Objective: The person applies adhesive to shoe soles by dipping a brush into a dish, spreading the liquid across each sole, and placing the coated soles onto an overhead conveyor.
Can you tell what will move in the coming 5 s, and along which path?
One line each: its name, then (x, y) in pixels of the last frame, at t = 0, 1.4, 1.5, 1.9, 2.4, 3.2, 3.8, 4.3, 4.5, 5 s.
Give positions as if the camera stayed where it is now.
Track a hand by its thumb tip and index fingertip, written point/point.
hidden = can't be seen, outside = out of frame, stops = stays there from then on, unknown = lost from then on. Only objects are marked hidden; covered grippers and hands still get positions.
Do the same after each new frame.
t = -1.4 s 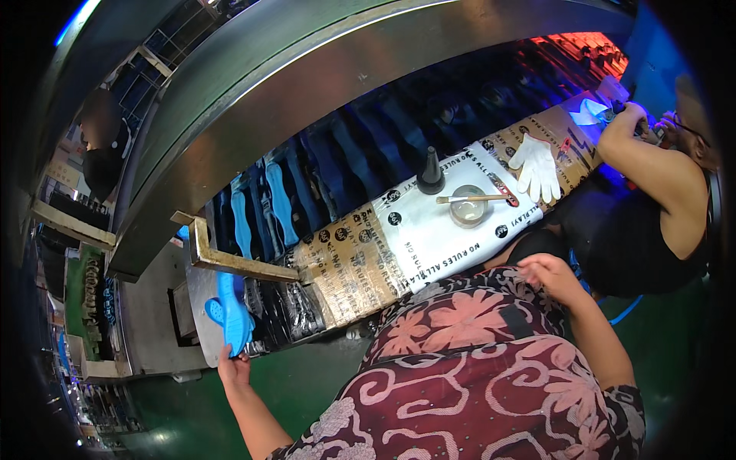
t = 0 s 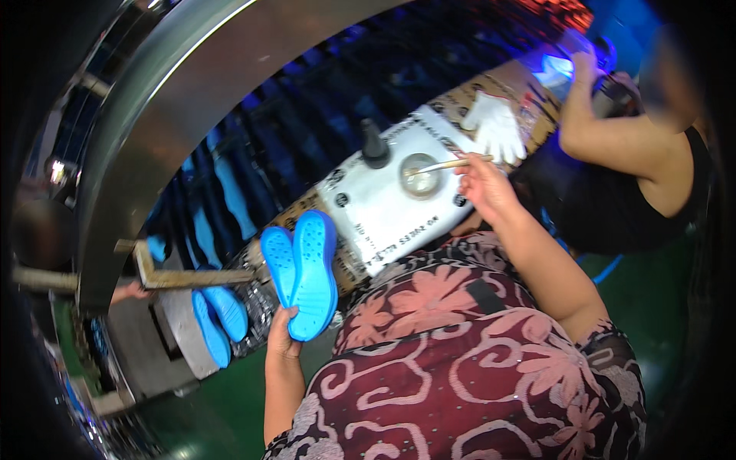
wooden-handled brush: (451, 164) (450, 168) (450, 166) (459, 196) (443, 227) (446, 240) (449, 239) (493, 205) (510, 199) (542, 197)
blue shoe sole: (313, 274) (319, 237) (306, 233) (293, 182) (297, 192) (311, 211) (334, 232) (265, 173) (328, 151) hidden
blue shoe sole: (279, 264) (293, 250) (293, 250) (293, 250) (293, 250) (293, 250) hidden hidden hidden hidden
left hand: (296, 309)/(299, 293) (333, 266)/(334, 260) (337, 265)/(333, 254) (352, 231)/(337, 216) (363, 237)/(351, 221) (363, 240)/(361, 232) (368, 245)/(361, 230) (343, 230)/(311, 200) (344, 254)/(329, 193) unknown
right hand: (471, 156)/(463, 158) (448, 167)/(446, 168) (451, 162)/(448, 164) (462, 192)/(448, 201) (437, 228)/(438, 226) (434, 241)/(436, 238) (435, 237)/(436, 237) (489, 191)/(478, 206) (509, 186)/(493, 198) (544, 184)/(529, 198)

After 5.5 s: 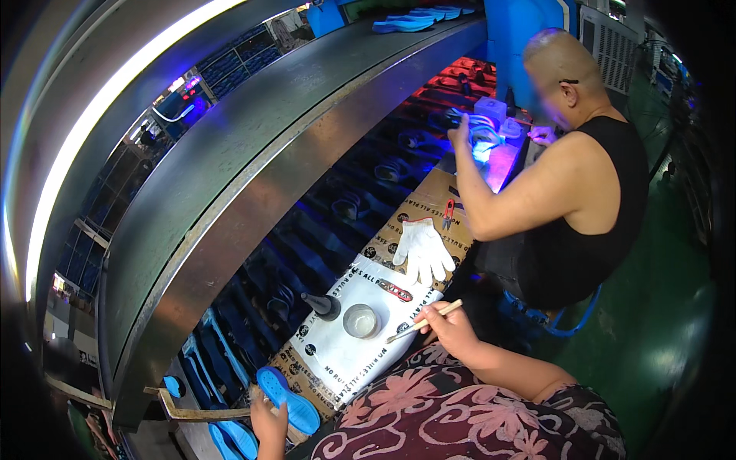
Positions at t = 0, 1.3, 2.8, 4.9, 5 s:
wooden-handled brush: (425, 322) (362, 377) (363, 386) (378, 372) (383, 367)
blue shoe sole: (289, 400) (263, 353) (268, 349) (258, 353) (251, 347)
left hand: (286, 405)/(264, 392) (311, 388)/(292, 374) (314, 386)/(297, 373) (310, 387)/(294, 377) (304, 386)/(286, 374)
right hand: (424, 309)/(416, 322) (354, 378)/(358, 377) (358, 390)/(359, 386) (372, 367)/(376, 371) (376, 361)/(379, 366)

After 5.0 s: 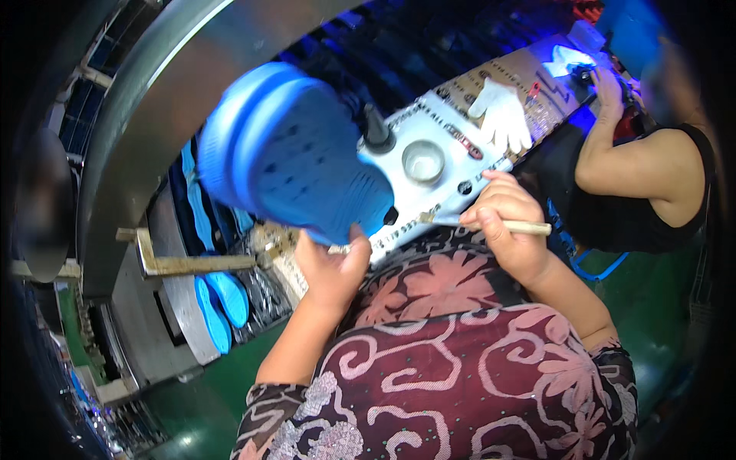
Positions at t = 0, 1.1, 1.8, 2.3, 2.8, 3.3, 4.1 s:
wooden-handled brush: (483, 223) (529, 196) (529, 205) (530, 213) (523, 213) (516, 212) (506, 204)
right hand: (480, 213)/(473, 222) (532, 181)/(515, 193) (525, 196)/(510, 204) (531, 196)/(515, 207) (519, 202)/(506, 214) (517, 196)/(500, 208) (506, 189)/(490, 200)

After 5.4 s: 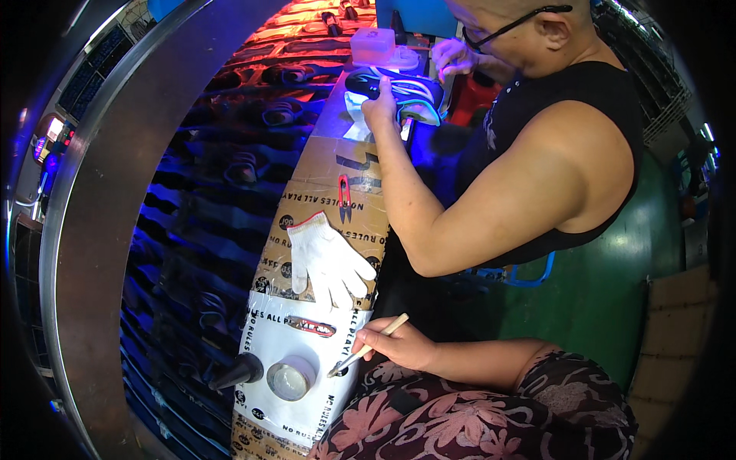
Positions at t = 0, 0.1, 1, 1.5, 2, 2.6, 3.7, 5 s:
wooden-handled brush: (368, 346) (369, 346) (368, 352) (373, 359) (375, 358) (340, 372) (346, 387) (301, 373)
left hand: (337, 438)/(332, 435) (338, 437)/(333, 434) (333, 435)/(330, 434) (329, 438)/(327, 438) outside outside outside outside
right hand: (360, 334)/(354, 349) (360, 335)/(355, 349) (360, 339)/(355, 354) (365, 344)/(359, 361) (368, 343)/(367, 361) (330, 356)/(334, 366) (337, 370)/(333, 383) (289, 379)/(294, 374)

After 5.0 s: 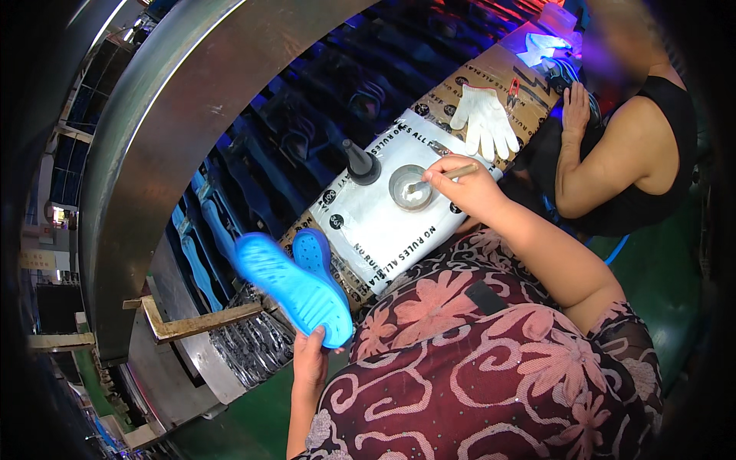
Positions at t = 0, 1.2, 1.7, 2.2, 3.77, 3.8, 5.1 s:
wooden-handled brush: (443, 178) (437, 251) (452, 246) (453, 255) (532, 200) (532, 199) (490, 207)
blue shoe sole: (294, 290) (280, 237) (287, 231) (302, 244) hidden hidden hidden
blue shoe sole: (314, 258) (314, 258) (314, 258) (314, 258) hidden hidden (282, 262)
left hand: (322, 325)/(325, 315) (359, 262)/(348, 243) (360, 261)/(355, 247) (371, 266)/(364, 248) unknown
right hand: (430, 178)/(432, 179) (424, 250)/(422, 250) (434, 247)/(435, 246) (433, 259)/(436, 257) (535, 180)/(518, 196) (536, 180)/(519, 196) (489, 181)/(476, 205)

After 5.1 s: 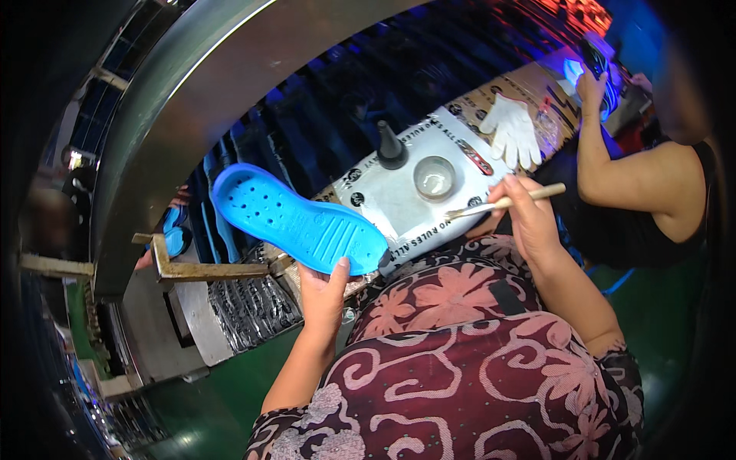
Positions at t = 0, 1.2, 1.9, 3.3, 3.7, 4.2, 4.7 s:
wooden-handled brush: (506, 202) (481, 243) (477, 248) (516, 223) (552, 225) (552, 214) (525, 195)
blue shoe sole: (301, 224) (344, 178) (334, 174) (312, 147) (567, 95) hidden hidden
left hand: (345, 259)/(326, 238) (391, 245)/(372, 227) (388, 241)/(368, 224) (370, 228)/(339, 199) (507, 172)/(492, 125) (539, 40)/(533, 30) (352, 298)/(354, 292)
right hand: (508, 178)/(493, 199) (459, 240)/(465, 240) (458, 242)/(461, 248) (503, 205)/(499, 220) (533, 204)/(524, 220) (549, 198)/(536, 213) (532, 175)/(522, 190)

